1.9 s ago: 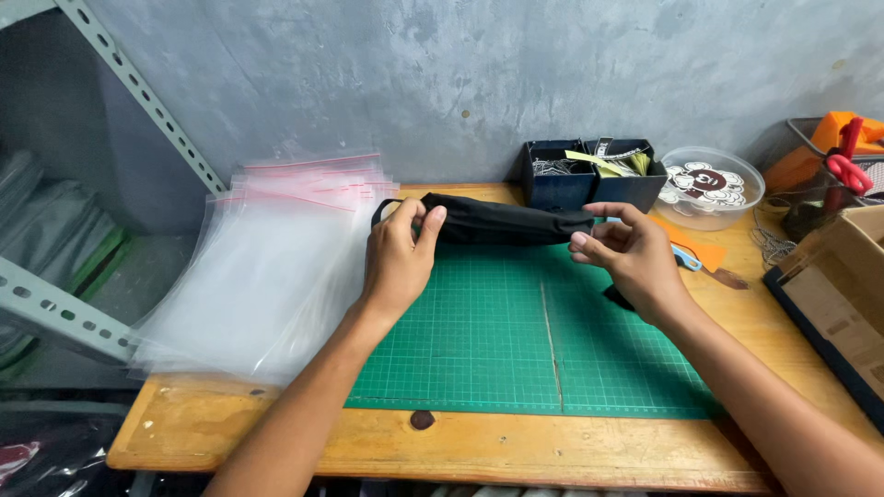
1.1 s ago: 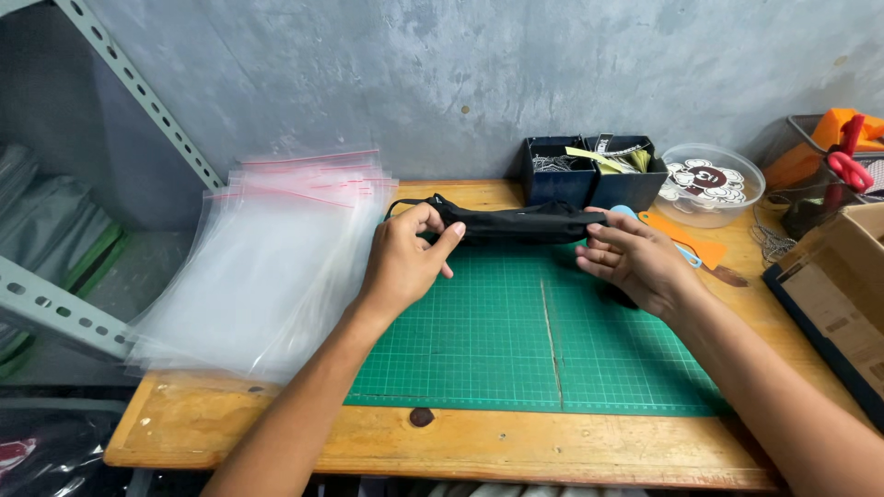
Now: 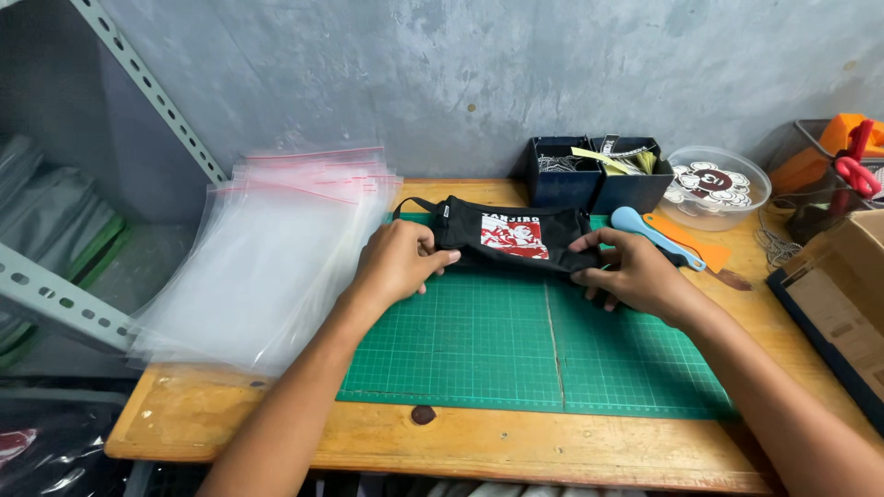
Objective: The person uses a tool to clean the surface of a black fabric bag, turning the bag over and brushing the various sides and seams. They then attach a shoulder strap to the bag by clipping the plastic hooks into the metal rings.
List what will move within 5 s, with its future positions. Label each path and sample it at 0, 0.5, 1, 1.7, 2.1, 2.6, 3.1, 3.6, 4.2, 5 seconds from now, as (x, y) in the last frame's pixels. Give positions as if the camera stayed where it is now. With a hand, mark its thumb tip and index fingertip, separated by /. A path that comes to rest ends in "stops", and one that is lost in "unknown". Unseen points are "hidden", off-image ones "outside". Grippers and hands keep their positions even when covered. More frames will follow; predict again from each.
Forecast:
left hand: (447, 258)/(437, 260) (447, 276)/(443, 277) (468, 257)/(437, 226) (449, 254)/(449, 251) (461, 251)/(444, 265) (457, 280)/(437, 284) (476, 280)/(479, 261) (465, 283)/(467, 279) (492, 287)/(503, 274) (488, 284)/(502, 284)
right hand: (577, 282)/(572, 254) (586, 275)/(583, 252) (573, 272)/(582, 255) (584, 266)/(589, 248) (574, 263)/(595, 245) (569, 289)/(577, 253) (570, 299)/(583, 255) (566, 297)/(555, 267) (564, 296)/(554, 270) (563, 291)/(558, 282)

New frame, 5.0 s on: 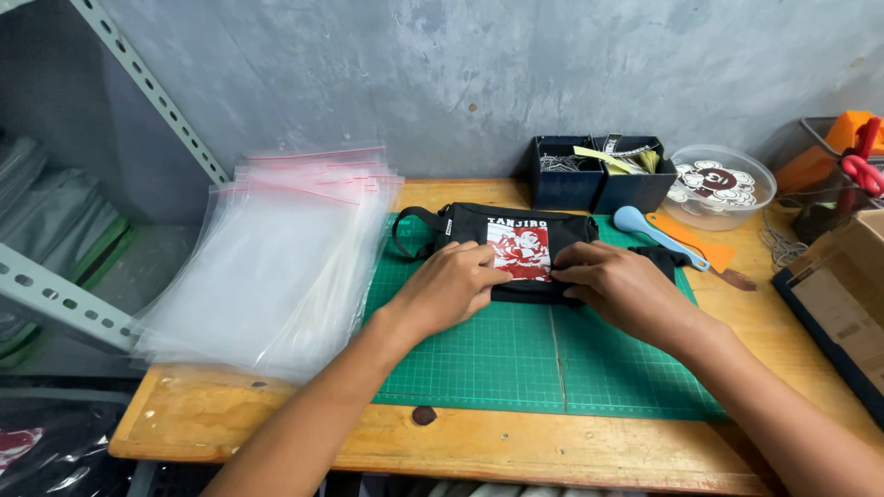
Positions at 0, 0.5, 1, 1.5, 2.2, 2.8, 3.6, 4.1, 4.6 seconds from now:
black fabric bag with red and white print: (519, 253) (520, 252) (508, 265) (532, 283) (529, 291) (528, 290) (535, 290) (524, 280) (524, 284)
small light blue brush: (653, 232) (653, 232) (652, 226) (522, 245) (497, 209) (472, 258) (498, 229) (470, 275) (571, 211)
left hand: (489, 285)/(503, 285) (452, 240)/(433, 252) (452, 259)/(414, 268) (457, 292)/(446, 277) (454, 271)/(439, 292) (454, 245)/(450, 248) (458, 251)/(453, 247) (459, 238)/(454, 237) (456, 234)/(452, 242)
right hand: (565, 292)/(559, 283) (605, 249)/(601, 231) (643, 246)/(650, 231) (551, 256)/(527, 245) (529, 225)/(521, 218) (506, 274)/(493, 277) (522, 251)/(508, 240) (502, 293)/(489, 293) (603, 226)/(582, 225)

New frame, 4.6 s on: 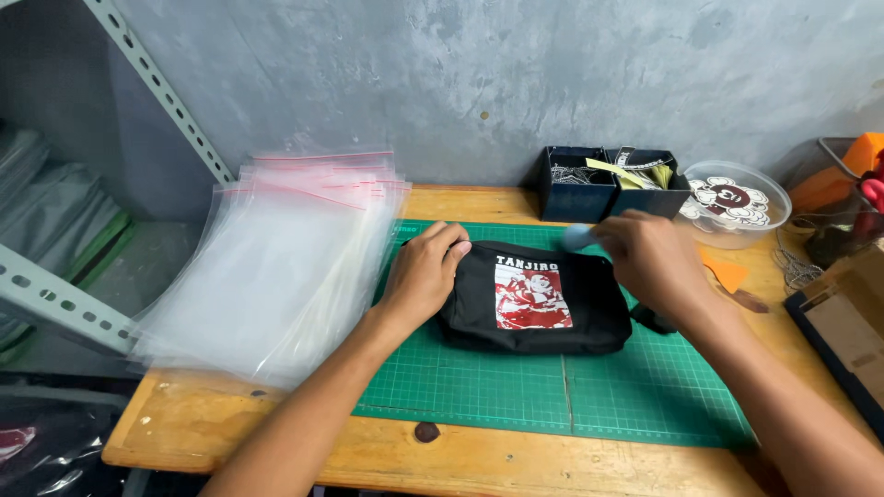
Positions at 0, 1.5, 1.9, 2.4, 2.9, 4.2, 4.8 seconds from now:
black fabric bag with red and white print: (533, 297) (515, 291) (518, 292) (522, 292) (508, 283) (487, 273) (487, 263)
small light blue brush: (601, 239) (611, 297) (614, 257) (619, 254) (633, 292) (625, 293) (528, 312)
left hand: (465, 243)/(461, 251) (454, 238)/(448, 244) (455, 238)/(450, 242) (486, 241)/(473, 234) (566, 322)/(555, 316) (531, 284)/(533, 287) (474, 310)/(471, 303)
right hand: (616, 241)/(593, 238) (619, 293)/(602, 301) (621, 261)/(609, 254) (629, 256)/(622, 259) (640, 294)/(628, 296) (638, 299)/(622, 295) (534, 314)/(527, 316)

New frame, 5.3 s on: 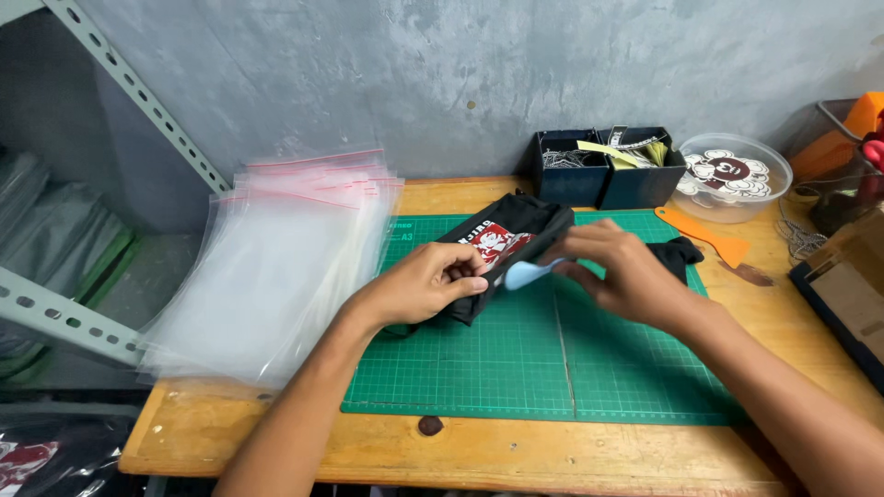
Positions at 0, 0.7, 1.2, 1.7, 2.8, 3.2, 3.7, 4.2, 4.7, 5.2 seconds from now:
black fabric bag with red and white print: (490, 251) (491, 249) (486, 249) (474, 240) (477, 234) (463, 233) (466, 227) (479, 239) (471, 257) (467, 257)
small light blue brush: (546, 269) (579, 251) (552, 283) (556, 284) (536, 279) (550, 252) (551, 251) (557, 265) (556, 291) (585, 242)
left hand: (480, 286)/(480, 286) (487, 332)/(482, 288) (491, 310)/(485, 289) (503, 302)/(506, 282) (479, 280)/(497, 270) (468, 274)/(484, 263) (464, 261)/(482, 245) (457, 266)/(475, 263) (518, 321)/(478, 299) (452, 308)/(451, 295)
right hand: (550, 268)/(546, 271) (584, 250)/(583, 251) (557, 281)/(550, 286) (562, 281)/(557, 288) (547, 277)/(547, 290) (565, 254)/(566, 263) (564, 252)/(561, 263) (566, 262)/(555, 260) (560, 287)/(554, 289) (593, 247)/(590, 243)

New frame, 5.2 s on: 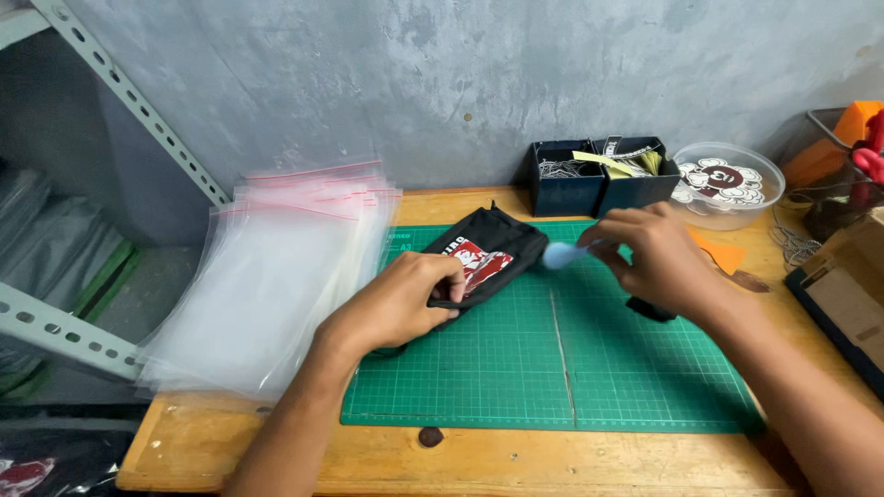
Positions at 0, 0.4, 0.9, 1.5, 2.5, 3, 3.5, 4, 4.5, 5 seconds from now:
black fabric bag with red and white print: (466, 266) (457, 280) (465, 269) (485, 251) (490, 224) (509, 259) (528, 274) (538, 277) (526, 270) (519, 277)
small light blue brush: (581, 250) (589, 287) (554, 319) (555, 306) (586, 238) (577, 245) (558, 279) (501, 283) (491, 301) (505, 233)
left hand: (451, 317)/(450, 304) (383, 281)/(435, 269) (485, 334)/(480, 330) (492, 294)/(493, 296) (421, 229)/(439, 222) (456, 274)/(436, 309) (461, 310)/(459, 323) (463, 308)/(462, 319) (450, 306)/(457, 311) (457, 315)/(454, 324)
right hand: (590, 255)/(587, 252) (598, 285)/(579, 286) (561, 322)/(553, 326) (564, 312)/(549, 308) (591, 242)/(584, 236) (584, 247)/(576, 247) (566, 282)/(562, 284) (502, 282)/(499, 286) (493, 306)/(488, 301) (506, 235)/(506, 234)

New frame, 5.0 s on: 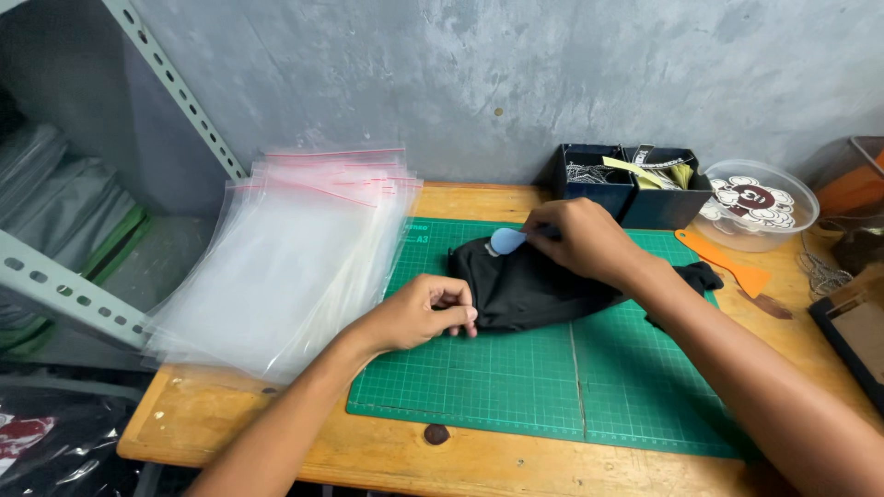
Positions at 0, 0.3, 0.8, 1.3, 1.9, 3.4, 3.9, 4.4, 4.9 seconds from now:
black fabric bag with red and white print: (541, 283) (544, 291) (548, 291) (556, 328) (556, 328) (531, 295) (534, 302) (540, 307) (541, 305)
small light blue brush: (529, 236) (515, 268) (531, 252) (526, 277) (558, 259) (509, 346) (514, 314) (559, 239) (549, 290)
left hand: (474, 315)/(470, 324) (469, 284)/(452, 295) (461, 285)/(460, 291) (465, 298)/(452, 308) (480, 280)/(477, 272) (451, 242)/(455, 258) (451, 243)/(456, 262) stops
right hand: (530, 238)/(530, 237) (515, 270)/(512, 270) (530, 256)/(531, 253) (529, 277)/(528, 282) (548, 274)/(549, 264) (506, 337)/(499, 346) (513, 306)/(505, 313) (561, 250)/(553, 234) (557, 295)/(536, 279)

